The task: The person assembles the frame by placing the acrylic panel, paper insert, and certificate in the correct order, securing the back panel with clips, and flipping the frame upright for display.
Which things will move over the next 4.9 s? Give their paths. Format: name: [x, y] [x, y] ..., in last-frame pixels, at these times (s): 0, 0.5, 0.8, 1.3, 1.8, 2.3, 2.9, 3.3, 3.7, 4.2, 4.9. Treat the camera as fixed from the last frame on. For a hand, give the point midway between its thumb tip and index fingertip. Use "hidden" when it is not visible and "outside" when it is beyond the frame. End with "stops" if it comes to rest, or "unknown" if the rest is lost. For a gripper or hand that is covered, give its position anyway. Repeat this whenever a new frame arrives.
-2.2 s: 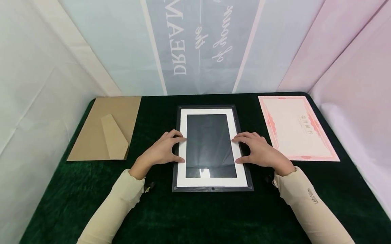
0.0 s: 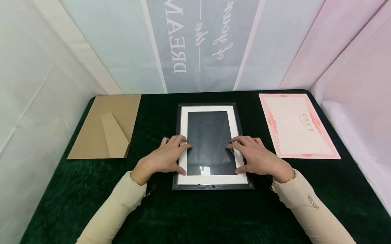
pink-bordered certificate with white back: [298, 125] [298, 125] [298, 125] [298, 125] [296, 126] [288, 123] [287, 121] [281, 120] [262, 119] [252, 122] [233, 137]
left hand: [192, 162] [188, 156] [187, 156] [188, 155] [188, 155] [188, 155] [188, 155] [188, 155] [188, 154] [187, 154] [180, 138]
right hand: [235, 163] [253, 143] [293, 126] [325, 138] [334, 142] [326, 126] [322, 118] [308, 119] [280, 121] [266, 122] [225, 144]

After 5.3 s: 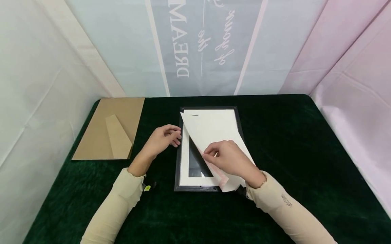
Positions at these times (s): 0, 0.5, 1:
left hand: [182, 131] [191, 136] [190, 137]
right hand: [206, 159] [197, 165] [198, 165]

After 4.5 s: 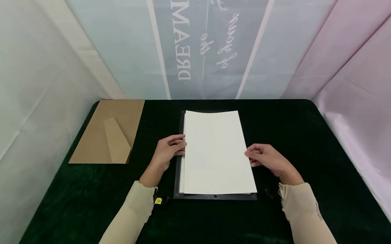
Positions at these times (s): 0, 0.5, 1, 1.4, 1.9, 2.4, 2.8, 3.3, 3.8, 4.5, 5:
left hand: [187, 140] [184, 143] [182, 142] [191, 150] [194, 161] [193, 160] [196, 167] [197, 170] [190, 145] [183, 145] [183, 142]
right hand: [249, 155] [247, 156] [246, 157] [246, 156] [245, 154] [247, 153] [237, 164] [235, 167] [245, 149] [248, 148] [248, 144]

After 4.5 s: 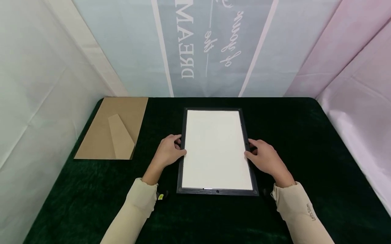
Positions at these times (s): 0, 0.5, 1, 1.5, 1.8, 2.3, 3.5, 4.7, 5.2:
brown back panel with stand: [114, 128] [114, 128] [114, 128] [114, 128] [114, 128] [114, 128] [115, 127] [128, 129] [128, 129]
left hand: [186, 143] [186, 141] [187, 141] [150, 126] [123, 129] [119, 136] [116, 134] unknown

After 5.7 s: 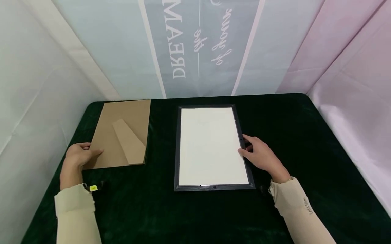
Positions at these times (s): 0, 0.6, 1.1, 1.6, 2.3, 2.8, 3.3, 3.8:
brown back panel with stand: [121, 134] [122, 133] [121, 132] [121, 131] [127, 126] [132, 126] [137, 126] hidden
left hand: [95, 147] [96, 143] [93, 140] [89, 140] [93, 135] [100, 133] [105, 133] unknown
right hand: [245, 143] [245, 143] [244, 143] [237, 140] [157, 134] [158, 132] [165, 133] unknown

